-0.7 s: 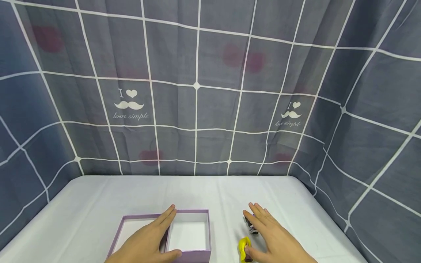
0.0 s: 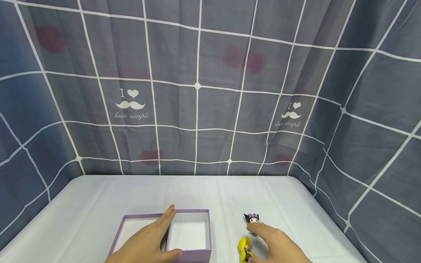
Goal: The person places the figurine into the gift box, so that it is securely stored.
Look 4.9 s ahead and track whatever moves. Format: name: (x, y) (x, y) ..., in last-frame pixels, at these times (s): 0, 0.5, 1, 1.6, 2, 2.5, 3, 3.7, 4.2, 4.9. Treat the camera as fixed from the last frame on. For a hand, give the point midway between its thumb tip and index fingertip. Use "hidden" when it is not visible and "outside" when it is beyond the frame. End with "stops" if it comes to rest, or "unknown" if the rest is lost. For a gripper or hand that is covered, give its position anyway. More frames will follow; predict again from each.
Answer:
yellow-haired princess figurine: (246, 250) (246, 250) (246, 251) (245, 251) (245, 250) (245, 245) (241, 235) (229, 227) (215, 228) (195, 232)
right hand: (246, 245) (243, 253) (245, 253) (245, 255) (244, 255) (245, 249) (241, 242) (228, 231) (215, 232) (193, 236)

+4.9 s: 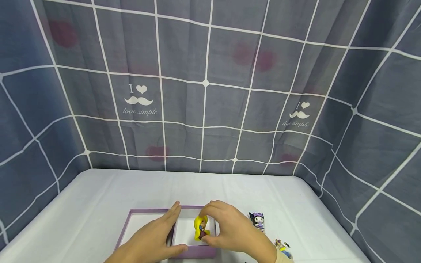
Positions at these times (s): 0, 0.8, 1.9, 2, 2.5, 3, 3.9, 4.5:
yellow-haired princess figurine: (201, 228) (188, 229) (183, 237) stops
right hand: (198, 232) (186, 234) (181, 242) (180, 242) (180, 241) (182, 244) (179, 243) (182, 240)

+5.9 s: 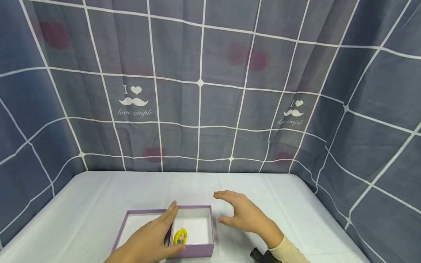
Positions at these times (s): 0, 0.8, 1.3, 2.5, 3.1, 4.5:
black and purple Kuromi figurine: (254, 219) (254, 219) (254, 219) (252, 217) (240, 211) (195, 223)
right hand: (214, 210) (239, 210) (248, 215) (248, 220) (236, 216) (189, 228)

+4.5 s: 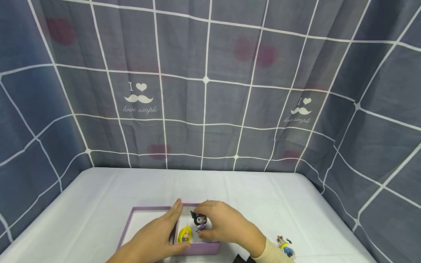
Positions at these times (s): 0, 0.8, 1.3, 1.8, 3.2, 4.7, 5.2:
black and purple Kuromi figurine: (200, 221) (194, 224) stops
right hand: (194, 226) (189, 230) (189, 230) (188, 230) (198, 227) (258, 229) (275, 241)

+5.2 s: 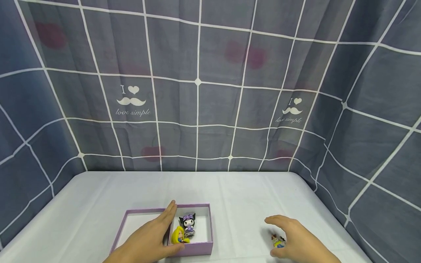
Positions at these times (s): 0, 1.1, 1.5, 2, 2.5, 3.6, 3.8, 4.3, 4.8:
blue, yellow and white figurine: (279, 243) (279, 244) (275, 241) (262, 229) (247, 225) (215, 220) (210, 221) (202, 226) (201, 231)
right hand: (268, 239) (275, 248) (272, 245) (259, 234) (243, 229) (209, 225) (204, 226) (196, 230) (195, 237)

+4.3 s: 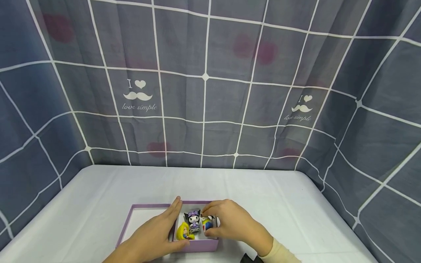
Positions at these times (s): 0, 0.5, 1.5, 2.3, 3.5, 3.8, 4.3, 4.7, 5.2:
blue, yellow and white figurine: (208, 224) (206, 228) (205, 232) stops
right hand: (201, 227) (200, 234) (203, 239) (199, 230) (139, 231) (135, 238) (141, 239) (143, 241) (146, 235)

